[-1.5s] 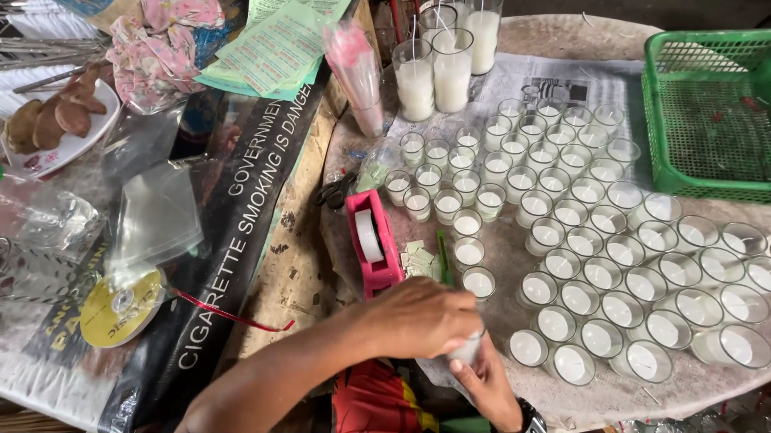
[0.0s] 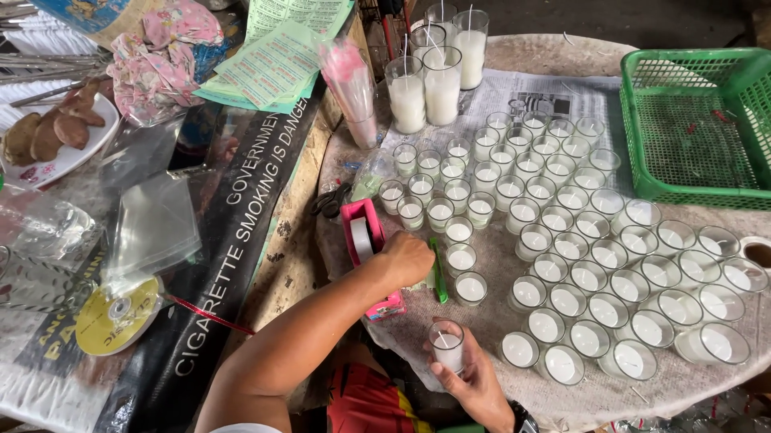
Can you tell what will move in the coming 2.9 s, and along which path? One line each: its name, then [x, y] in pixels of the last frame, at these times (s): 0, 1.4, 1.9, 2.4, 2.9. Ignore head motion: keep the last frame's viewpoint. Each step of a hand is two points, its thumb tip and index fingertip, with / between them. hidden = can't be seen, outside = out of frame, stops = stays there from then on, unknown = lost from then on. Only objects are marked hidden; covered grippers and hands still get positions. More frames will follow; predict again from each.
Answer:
small glass votive candle: [448, 348] [444, 328] [445, 321] [445, 325] [442, 328]
small pale green paper label: hidden [423, 276] [442, 332] [436, 333] [443, 337]
left hand: [419, 257]/[411, 270] [415, 279]/[422, 258] [444, 335]/[433, 336] [433, 334]/[431, 338] [429, 335]/[422, 340]
right hand: [435, 364]/[437, 327] [450, 332]/[441, 301] [465, 327]/[445, 295] [449, 338]/[448, 303] [454, 344]/[449, 301]

